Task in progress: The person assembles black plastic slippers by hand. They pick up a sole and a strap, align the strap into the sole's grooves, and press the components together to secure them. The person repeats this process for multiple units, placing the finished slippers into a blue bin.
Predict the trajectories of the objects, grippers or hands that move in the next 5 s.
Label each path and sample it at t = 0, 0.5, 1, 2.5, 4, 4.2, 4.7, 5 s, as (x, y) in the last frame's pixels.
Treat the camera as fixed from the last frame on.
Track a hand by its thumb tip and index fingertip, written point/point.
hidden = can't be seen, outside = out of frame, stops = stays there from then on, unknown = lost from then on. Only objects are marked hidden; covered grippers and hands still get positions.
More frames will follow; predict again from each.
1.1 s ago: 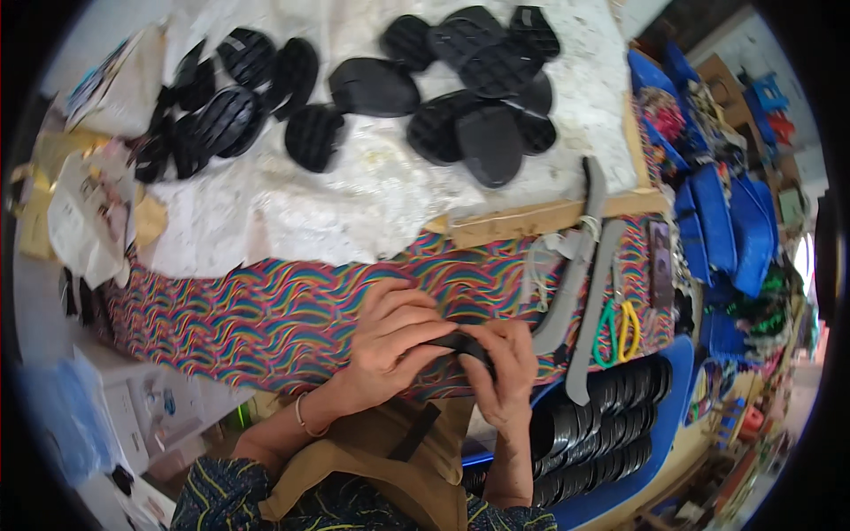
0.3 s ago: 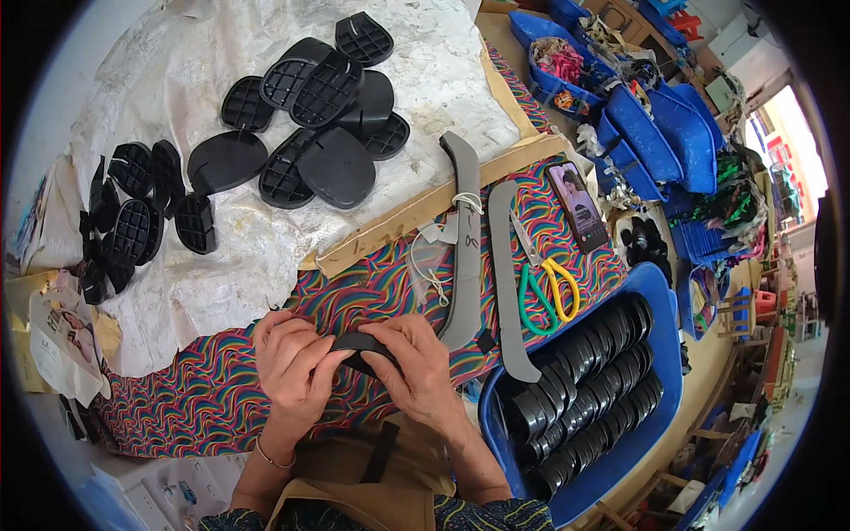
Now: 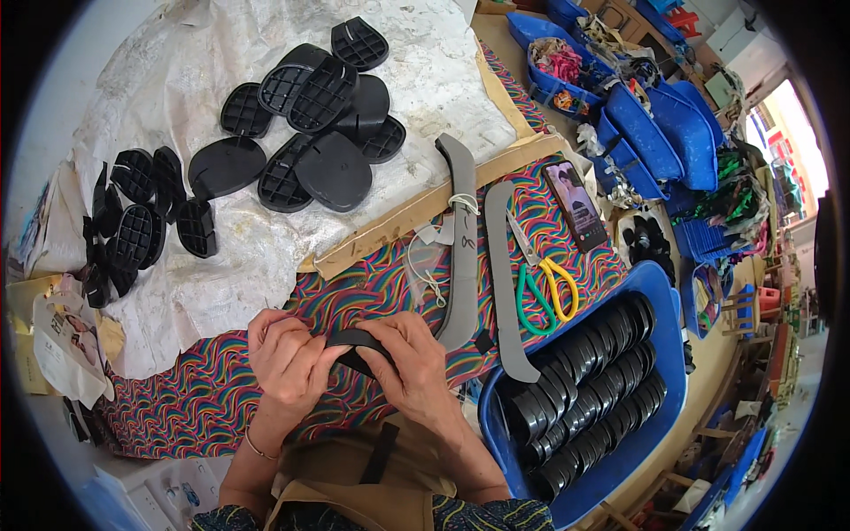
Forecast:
black plastic sole with strap: (349, 344) (349, 348) (343, 362) (347, 349) (390, 334) (387, 329) (388, 335) (378, 337)
left hand: (343, 348)/(323, 345) (351, 354)/(345, 333) (343, 372)/(343, 349) (340, 351)/(314, 357) (359, 348)/(371, 329) stops
right hand: (365, 349)/(366, 321) (360, 356)/(368, 333) (352, 375)/(360, 350) (356, 358)/(368, 340) (399, 341)/(387, 321) (398, 342)/(395, 320) (392, 348)/(401, 330) (389, 345)/(404, 334)

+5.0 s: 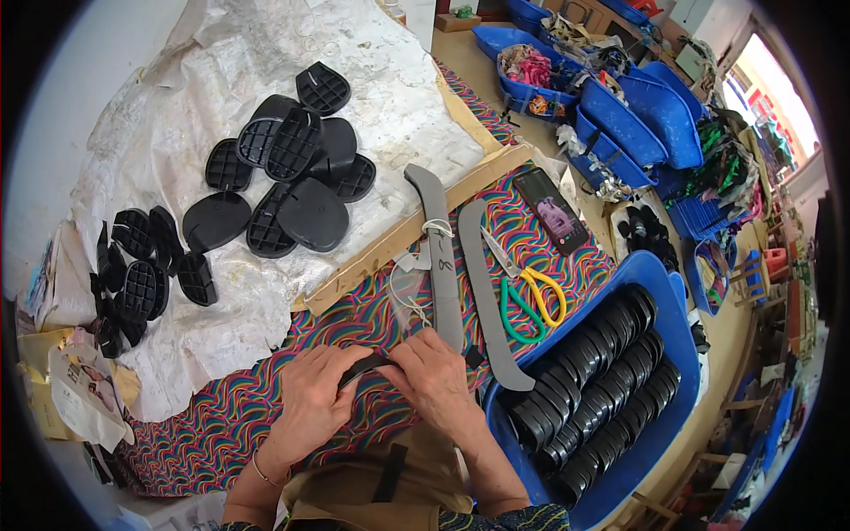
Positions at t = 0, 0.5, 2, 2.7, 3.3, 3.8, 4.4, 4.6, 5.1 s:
black plastic sole with strap: (371, 364) (367, 364) (364, 373) (366, 368) (356, 368) (355, 373) (350, 405) (376, 396) (401, 362)
left hand: (358, 374)/(366, 354) (357, 372)/(362, 351) (355, 379)/(368, 358) (365, 378)/(373, 357) (352, 377)/(362, 355) (355, 381)/(360, 362) (337, 424)/(351, 422) (364, 430)/(387, 437) (340, 358)/(365, 331)
right hand: (383, 371)/(395, 359) (381, 370)/(397, 364) (378, 380)/(392, 379) (383, 376)/(397, 378) (371, 376)/(389, 380) (371, 383)/(389, 387) (411, 382)/(390, 405) (414, 363)/(386, 364) (454, 364)/(431, 340)

